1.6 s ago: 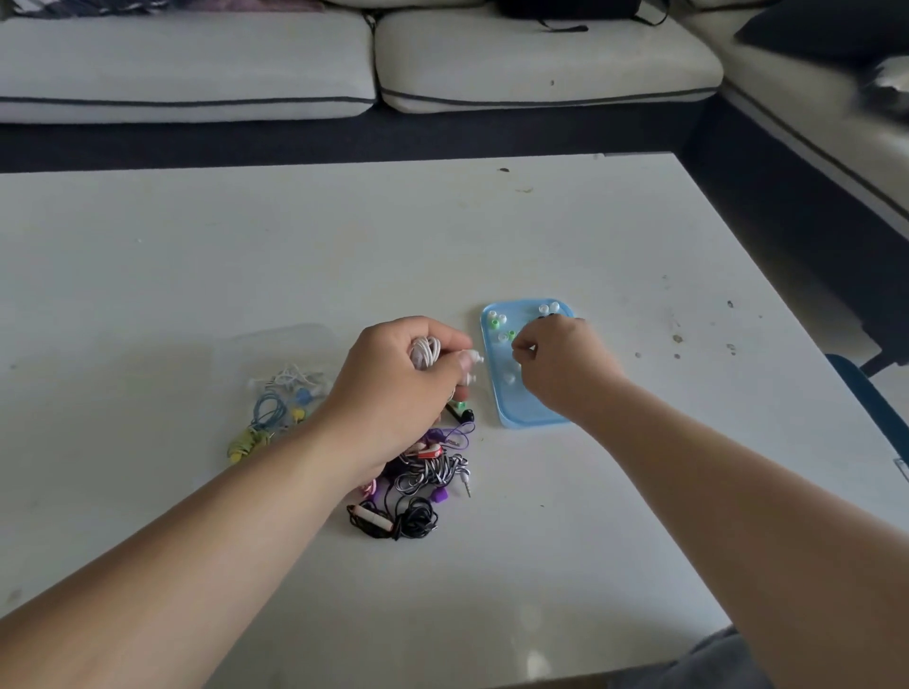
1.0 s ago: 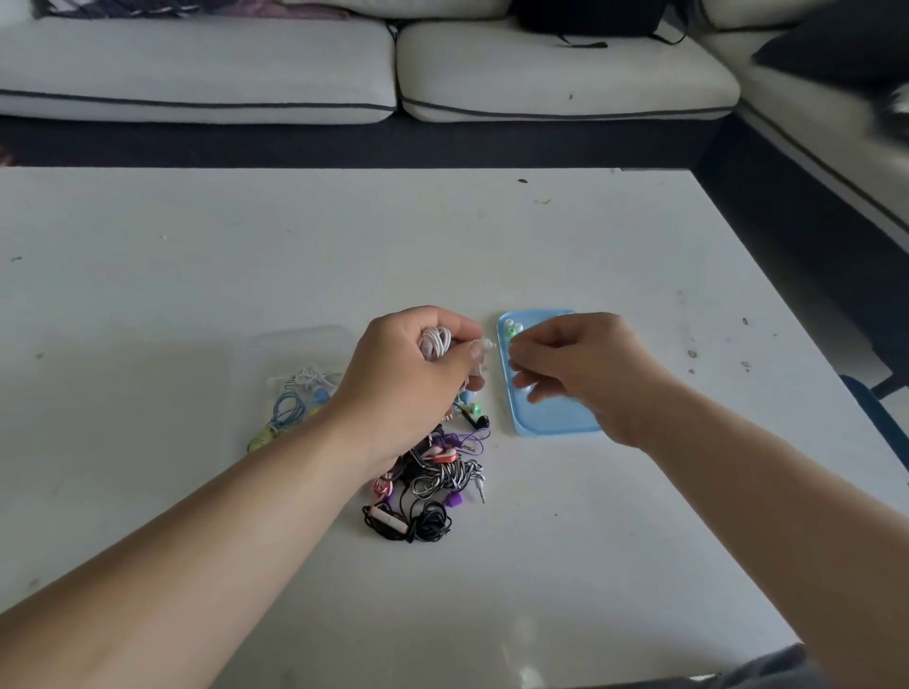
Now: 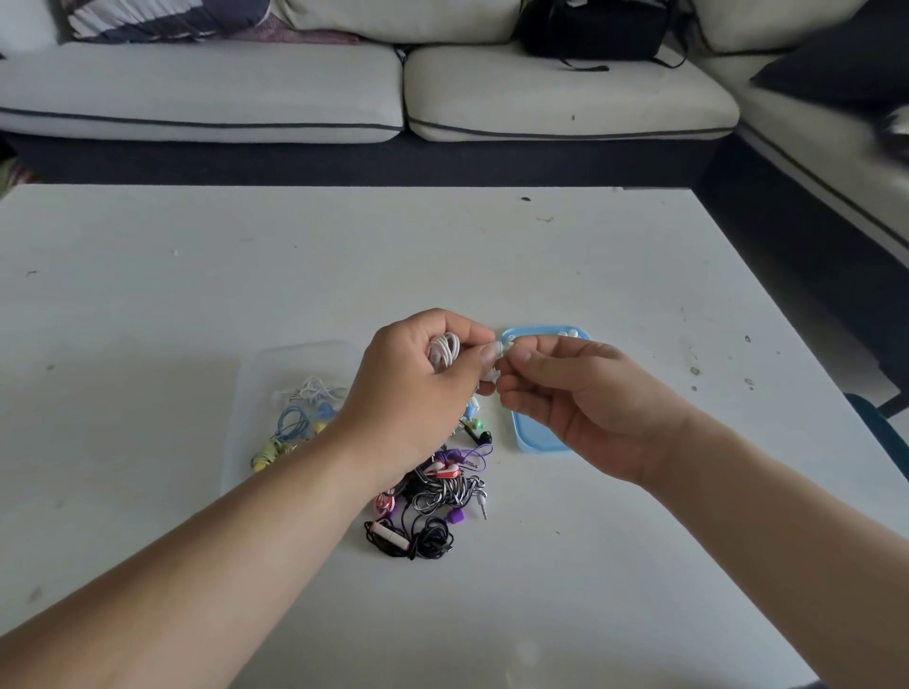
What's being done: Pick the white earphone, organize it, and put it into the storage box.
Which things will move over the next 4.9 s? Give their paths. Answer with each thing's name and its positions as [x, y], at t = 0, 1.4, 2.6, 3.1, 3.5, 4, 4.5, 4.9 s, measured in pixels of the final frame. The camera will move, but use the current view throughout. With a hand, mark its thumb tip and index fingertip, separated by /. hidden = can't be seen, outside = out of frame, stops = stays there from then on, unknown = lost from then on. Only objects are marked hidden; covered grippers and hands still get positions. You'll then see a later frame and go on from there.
white earphone: [445, 349] [445, 348] [424, 351] [430, 349] [429, 348] [421, 345] [397, 342] [300, 396]
white ear tip: [506, 345] [509, 345] [484, 338] [495, 341] [491, 341] [482, 338] [460, 336] hidden
white ear tip: hidden hidden [501, 360] [500, 356] [498, 356] [487, 354] [465, 350] hidden
left hand: [490, 348]/[491, 343] [500, 343]/[495, 339] [476, 361]/[468, 335] [488, 363]/[476, 336] [483, 360]/[471, 337] [474, 357]/[463, 336] [457, 351]/[445, 329] [322, 412]/[331, 395]
right hand: [516, 358]/[506, 365] [521, 350]/[509, 349] [510, 369]/[509, 369] [512, 365]/[491, 368] [509, 366]/[494, 368] [501, 366]/[489, 366] [479, 356]/[476, 365] [376, 404]/[381, 420]

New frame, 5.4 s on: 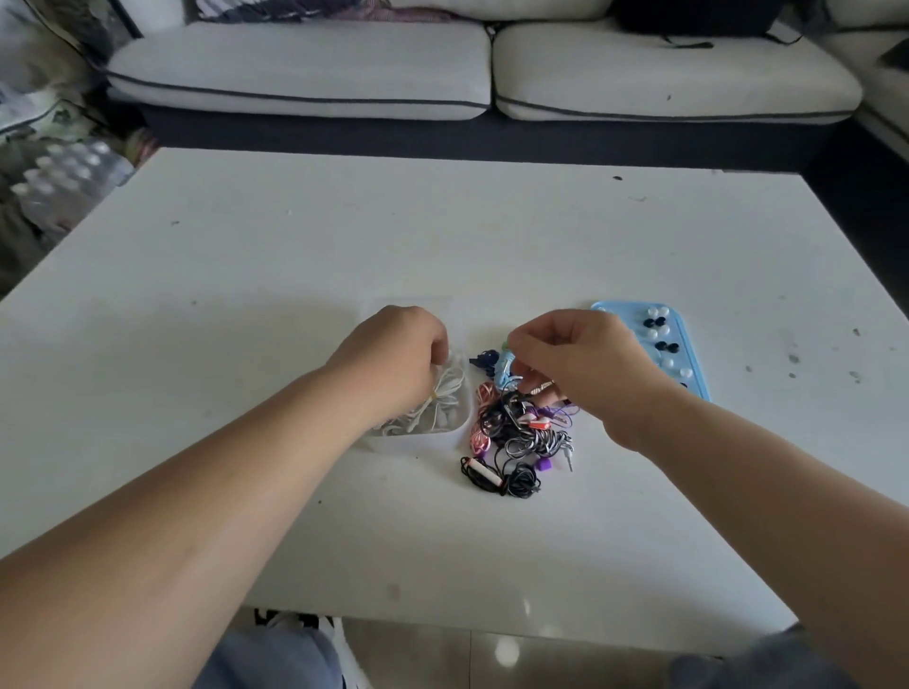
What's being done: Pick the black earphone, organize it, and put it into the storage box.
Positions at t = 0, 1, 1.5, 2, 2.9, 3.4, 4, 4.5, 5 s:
white earphone: [446, 381] [420, 341] stops
black earphone: [504, 479] [574, 424] [608, 314] [620, 329] [626, 383] [626, 372] [626, 380] [604, 378] [605, 378]
black ear tip: [684, 390] [684, 390] [684, 390] [684, 390] [684, 390] [684, 390] [684, 390] [682, 389] [661, 350]
left hand: [423, 365]/[442, 367] [573, 429]/[578, 419] [635, 319]/[653, 296] [670, 351]/[670, 310] [659, 341]/[663, 328] [656, 331]/[664, 317] [645, 341]/[653, 331] [623, 343]/[634, 333] [628, 336]/[636, 325]
right hand: [517, 344]/[515, 354] [604, 445]/[576, 453] [656, 393]/[616, 366] [691, 357]/[646, 355] [724, 335]/[705, 327] [715, 336]/[703, 343] [727, 361]/[716, 366] [697, 384]/[699, 396] [666, 360]/[663, 362]

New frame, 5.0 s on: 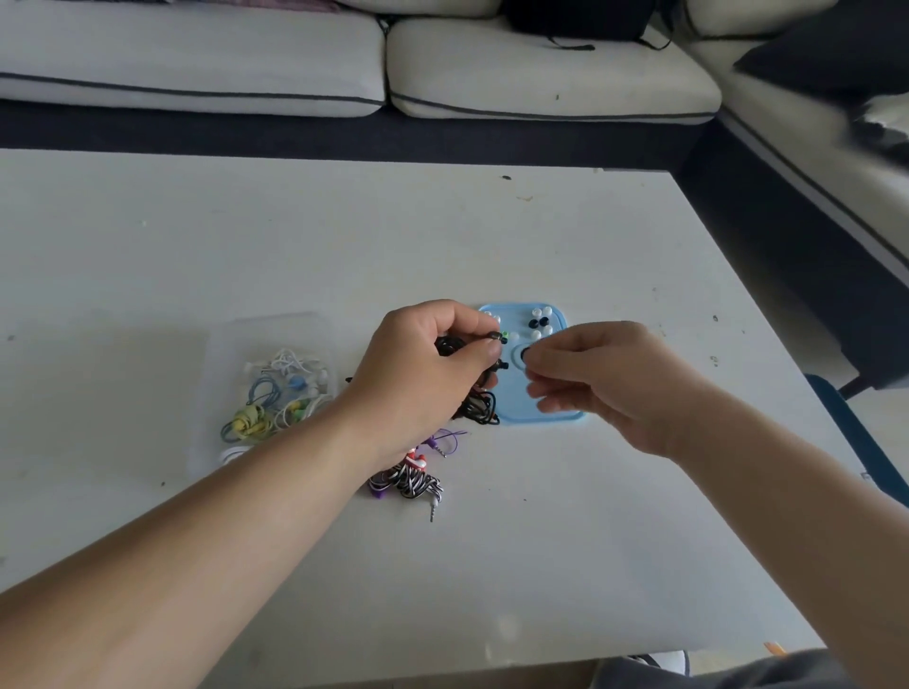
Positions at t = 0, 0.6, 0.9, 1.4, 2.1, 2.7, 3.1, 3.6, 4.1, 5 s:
black ear tip: [524, 355] [516, 330] [507, 335] [502, 333] [500, 332] [509, 343] [504, 334] [500, 331] [501, 325] [496, 332]
left hand: [489, 344]/[495, 333] [490, 340]/[497, 327] [490, 340]/[494, 327] [487, 339]/[492, 327] [483, 340]/[495, 332] [487, 348]/[499, 338] [482, 336]/[494, 327] [480, 329]/[490, 317] [480, 327]/[490, 312] [473, 337]/[487, 329]
right hand: [530, 365]/[531, 366] [523, 343]/[512, 344] [516, 345]/[501, 352] [507, 345]/[498, 354] [508, 343]/[502, 351] [516, 346]/[496, 361] [507, 338]/[496, 354] [504, 333]/[485, 345] [505, 335]/[488, 338] [505, 338]/[485, 355]

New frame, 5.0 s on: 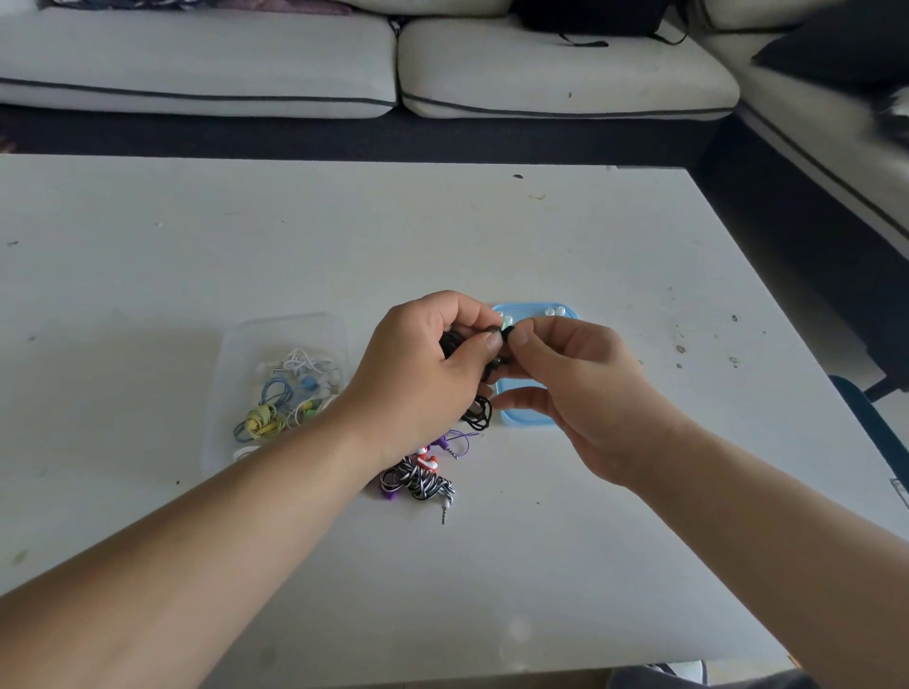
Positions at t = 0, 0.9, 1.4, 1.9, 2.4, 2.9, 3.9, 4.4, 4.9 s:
black earphone: [476, 403] [477, 383] [474, 389] [475, 393] [468, 394] [484, 405] [478, 394] stops
black ear tip: [508, 332] [513, 322] [514, 329] [520, 340] [516, 345] [525, 344] [511, 332] stops
left hand: [485, 338]/[499, 329] [488, 325]/[498, 314] [494, 335]/[508, 327] [503, 343]/[521, 338] [501, 354]/[520, 344] [505, 351]/[518, 347] [493, 340]/[507, 333] [486, 332]/[504, 318] [484, 339]/[501, 323]
right hand: [517, 338]/[497, 355] [523, 333]/[508, 335] [523, 341]/[510, 350] [528, 350]/[522, 357] [527, 352]/[519, 338] [530, 355]/[524, 356] [521, 343]/[518, 342] [522, 341]/[499, 344] [520, 346]/[500, 343]

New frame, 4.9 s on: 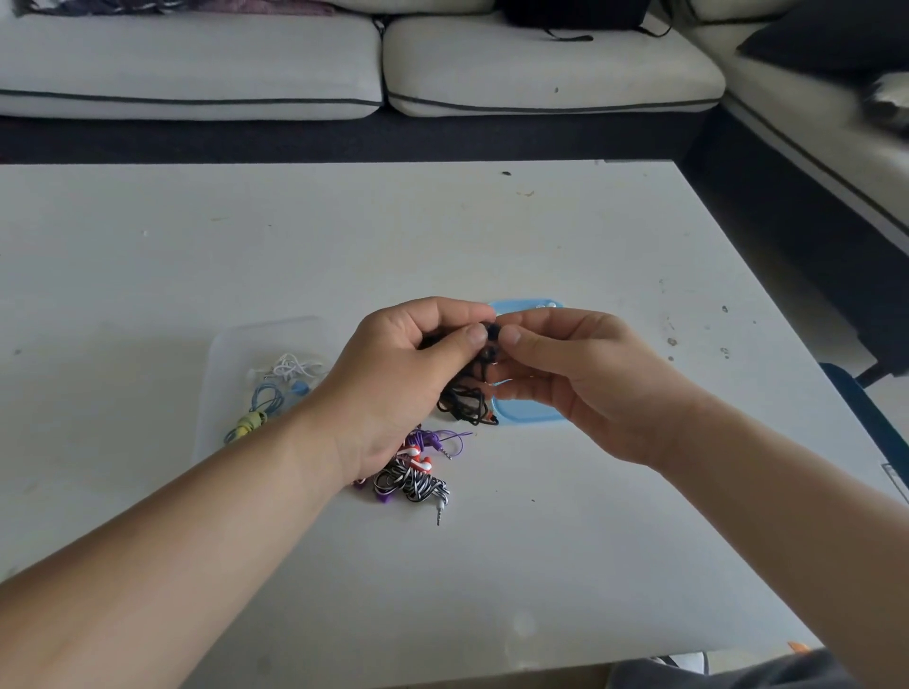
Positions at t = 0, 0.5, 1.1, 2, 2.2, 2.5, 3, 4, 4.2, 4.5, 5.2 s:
black ear tip: [494, 331] [499, 334] [470, 335] [482, 318] [482, 321] [480, 323] [481, 324] [471, 318] [466, 315] [463, 312] [474, 316]
left hand: [473, 338]/[490, 321] [485, 357]/[497, 325] [482, 366]/[480, 331] [483, 348]/[483, 301] [485, 348]/[485, 299] [486, 351]/[485, 303] [486, 355]/[485, 306] [477, 348]/[471, 306] stops
right hand: [509, 344]/[490, 341] [526, 333]/[516, 339] [580, 385]/[560, 389] [514, 344]/[497, 341] [512, 347]/[497, 344] [504, 348]/[499, 356] [503, 339]/[498, 354] [503, 340]/[495, 351] [501, 339]/[493, 347] [501, 341]/[493, 346] [496, 342]/[499, 342]

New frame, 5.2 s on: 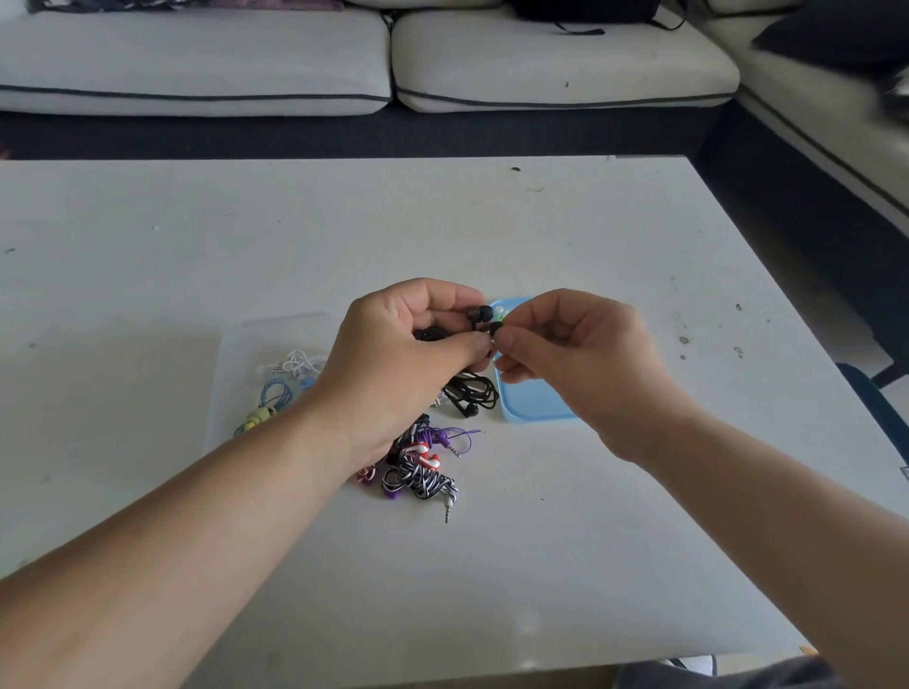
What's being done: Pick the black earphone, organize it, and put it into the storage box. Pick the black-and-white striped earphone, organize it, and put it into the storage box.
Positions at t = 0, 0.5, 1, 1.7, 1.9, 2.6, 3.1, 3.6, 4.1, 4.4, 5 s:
black earphone: [467, 386] [462, 392] [464, 395] [456, 397] [395, 391] [241, 462] [282, 442] [213, 441] [213, 441] hidden hidden
black-and-white striped earphone: [426, 483] [426, 483] [426, 483] [426, 483] [426, 483] [426, 483] [426, 483] [444, 482] [441, 365] [408, 327] [405, 320]
left hand: [482, 345]/[479, 302] [476, 347]/[473, 308] [484, 354]/[486, 313] [474, 344]/[479, 307] [434, 312]/[432, 305] [299, 376]/[300, 332] [292, 435]/[309, 436] [419, 481]/[435, 469] [452, 371]/[440, 382] [439, 340]/[443, 326] [440, 266]/[451, 302]
right hand: [507, 339]/[510, 339] [505, 332]/[500, 348] [508, 349]/[506, 347] [498, 350]/[489, 342] [458, 353]/[460, 337] [359, 370]/[348, 368] [385, 367]/[371, 378] [460, 424]/[445, 447] [502, 416]/[485, 402] [429, 425]/[414, 381] [481, 340]/[461, 324]

